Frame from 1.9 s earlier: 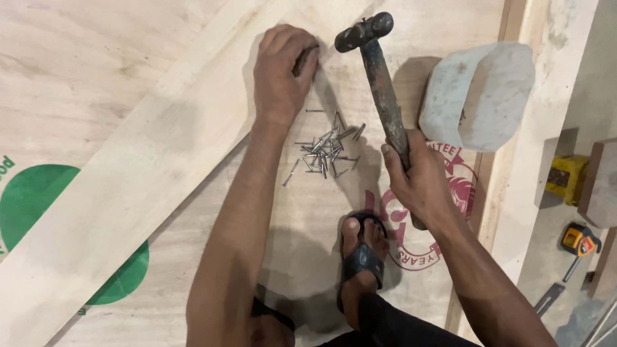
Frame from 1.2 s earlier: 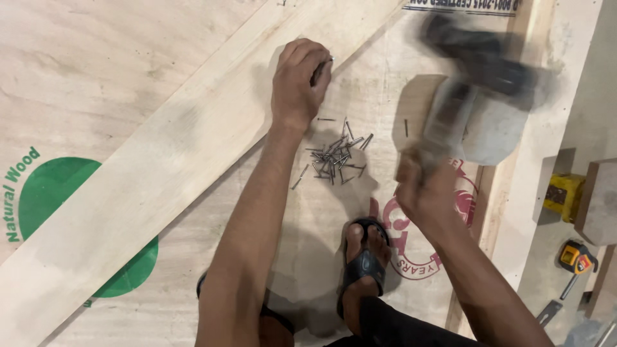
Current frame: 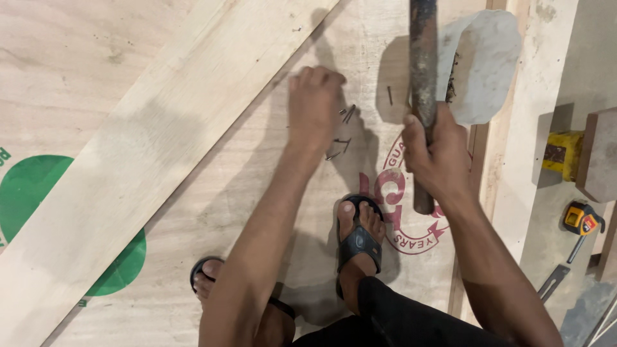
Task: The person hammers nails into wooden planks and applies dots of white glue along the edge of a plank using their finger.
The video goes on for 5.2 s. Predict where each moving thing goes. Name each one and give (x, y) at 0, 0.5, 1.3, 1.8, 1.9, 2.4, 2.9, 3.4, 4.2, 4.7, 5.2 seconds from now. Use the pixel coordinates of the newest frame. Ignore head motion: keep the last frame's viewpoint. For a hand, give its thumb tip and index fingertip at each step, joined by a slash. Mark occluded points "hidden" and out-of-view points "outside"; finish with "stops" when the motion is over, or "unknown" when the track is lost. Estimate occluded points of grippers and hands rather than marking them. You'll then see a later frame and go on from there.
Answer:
ball-peen hammer: (422, 82) (413, 94) (389, 105) (375, 108) (374, 108) (345, 103) (298, 117) (241, 98) (234, 92) (256, 83) (319, 71)
left hand: (342, 100)/(345, 87) (309, 87)/(318, 82) (288, 105)/(286, 106) (288, 131)/(292, 121) (291, 135)/(294, 124) (158, 69)/(152, 62) (149, 68)/(144, 61) (156, 72)/(144, 65) (153, 74)/(143, 67) (155, 73)/(144, 69) (236, 113)/(227, 98)
right hand: (407, 115)/(413, 121) (399, 127)/(405, 135) (377, 137)/(378, 132) (366, 140)/(373, 147) (365, 141)/(372, 147) (342, 139)/(349, 142) (303, 152)/(310, 149) (258, 135)/(268, 112) (251, 125)/(266, 114) (271, 115)/(284, 103) (323, 109)/(334, 105)

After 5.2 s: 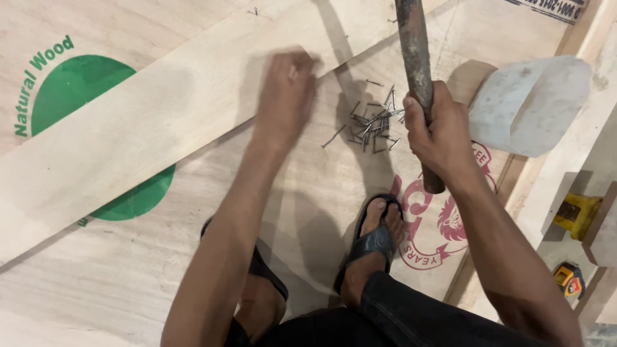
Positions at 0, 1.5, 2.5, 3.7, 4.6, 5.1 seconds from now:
ball-peen hammer: (416, 63) (376, 128) (368, 112) (420, 121) (413, 116) (388, 111)
long pale wooden plank: (188, 101) (188, 101) (188, 101) (214, 85) (181, 82) (181, 82)
steel nail: hidden (290, 79) (291, 88) hidden hidden (398, 47)
left hand: (312, 81)/(312, 63) (291, 83)/(287, 77) (288, 86)/(284, 82) (334, 96)/(323, 17) (332, 155)/(328, 143) (279, 46)/(282, 34)
right hand: (407, 98)/(415, 99) (379, 159)/(390, 154) (378, 152)/(387, 144) (403, 160)/(405, 159) (398, 149)/(398, 154) (378, 140)/(380, 144)

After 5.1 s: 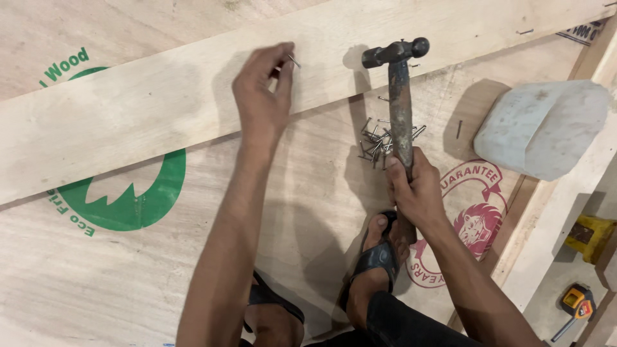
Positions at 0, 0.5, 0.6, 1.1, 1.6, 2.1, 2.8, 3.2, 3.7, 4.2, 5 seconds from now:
ball-peen hammer: (402, 130) (378, 124) (377, 122) (365, 105) (343, 81) (343, 76) (399, 71) (430, 87) (402, 121) (386, 142) (374, 139)
steel nail: (293, 60) (272, 18) (275, 19) (277, 22) (276, 27) stops
left hand: (293, 63)/(298, 51) (273, 24)/(270, 19) (275, 26)/(273, 22) (276, 28)/(273, 22) (279, 32)/(273, 24) (276, 41)/(274, 28) (254, 43)/outside (364, 129)/(372, 111) (304, 92)/(302, 77) (298, 95)/(293, 94) (300, 100)/(296, 95)
right hand: (391, 159)/(392, 162) (370, 153)/(373, 155) (370, 151)/(372, 152) (363, 136)/(369, 134) (351, 112)/(367, 108) (353, 109)/(371, 106) (394, 106)/(409, 102) (420, 123)/(429, 126) (396, 154)/(404, 160) (382, 172)/(389, 174) (378, 176)/(390, 169)

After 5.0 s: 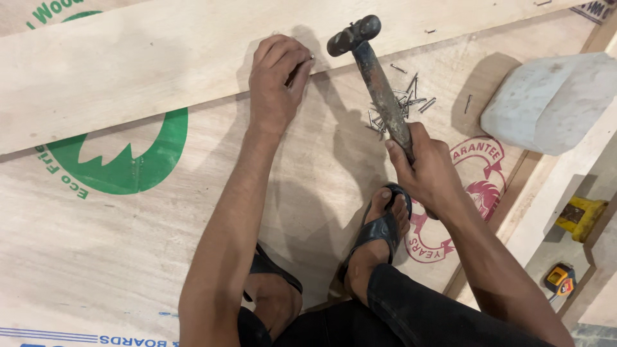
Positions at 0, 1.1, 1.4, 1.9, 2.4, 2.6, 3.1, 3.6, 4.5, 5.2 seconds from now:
ball-peen hammer: (388, 106) (534, 129) (386, 98) (469, 99) (432, 104) (400, 93) (315, 87) (286, 70) (262, 23) (295, 55)
steel nail: hidden hidden hidden hidden hidden (244, 42) outside (154, 4) (164, 11) (164, 11)
left hand: (313, 61)/(309, 55) (297, 65)/(299, 53) (270, 57)/(283, 10) (371, 101)/(380, 88) (344, 121)/(351, 105) (242, 64)/(245, 47) (148, 7)/(141, 6) (157, 11)/(147, 6) (153, 23)/outside (139, 35)/outside
right hand: (390, 144)/(400, 138) (439, 163)/(433, 171) (390, 137)/(405, 126) (447, 139)/(451, 143) (415, 136)/(418, 141) (388, 129)/(391, 134) (317, 127)/(324, 130) (294, 109)/(306, 107) (254, 71)/(272, 49) (309, 98)/(322, 91)

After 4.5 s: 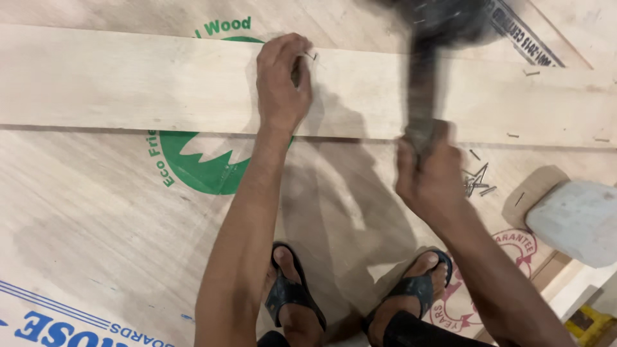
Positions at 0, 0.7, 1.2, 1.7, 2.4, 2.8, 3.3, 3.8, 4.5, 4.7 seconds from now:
ball-peen hammer: (422, 101) (410, 121) (554, 153) (547, 155) (426, 164) (395, 169) (385, 174) (383, 169) (397, 157) (385, 168)
steel nail: hidden hidden hidden hidden (310, 104) (306, 104) (309, 106) (314, 110) (313, 115) outside
left hand: (300, 61)/(301, 42) (283, 66)/(292, 25) (465, 170)/(473, 161) (463, 162)/(469, 151) (321, 121)/(322, 110) (309, 122)/(307, 117) (312, 123)/(309, 120) (315, 126)/(310, 122) (308, 130)/(306, 123) (287, 137)/(285, 107)
right hand: (401, 134)/(418, 121) (416, 161)/(426, 157) (550, 183)/(550, 189) (545, 180)/(541, 185) (421, 199)/(419, 203) (390, 207)/(392, 210) (381, 210)/(386, 214) (383, 212)/(396, 196) (401, 211)/(410, 201) (386, 206)/(393, 198)

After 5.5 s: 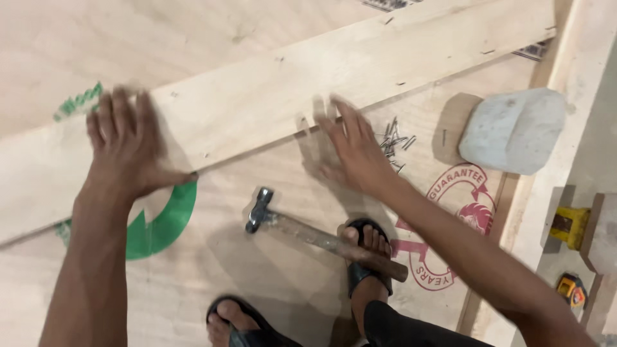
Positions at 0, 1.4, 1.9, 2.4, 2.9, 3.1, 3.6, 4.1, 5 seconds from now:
ball-peen hammer: (323, 241) (323, 241) (323, 241) (323, 241) (323, 241) (323, 241) (323, 241) (334, 212) (289, 192)
long pale wooden plank: (169, 130) (141, 89) outside outside outside outside outside stops
left hand: (194, 179)/(137, 89) (161, 139)/(105, 25) (110, 12)/outside outside outside outside outside unknown
right hand: (318, 168)/(320, 117) (317, 108)/(301, 16) (312, 44)/outside (306, 10)/outside (310, 13)/outside outside (301, 173)/(322, 140) (278, 223)/(291, 198) (387, 133)/(385, 147)

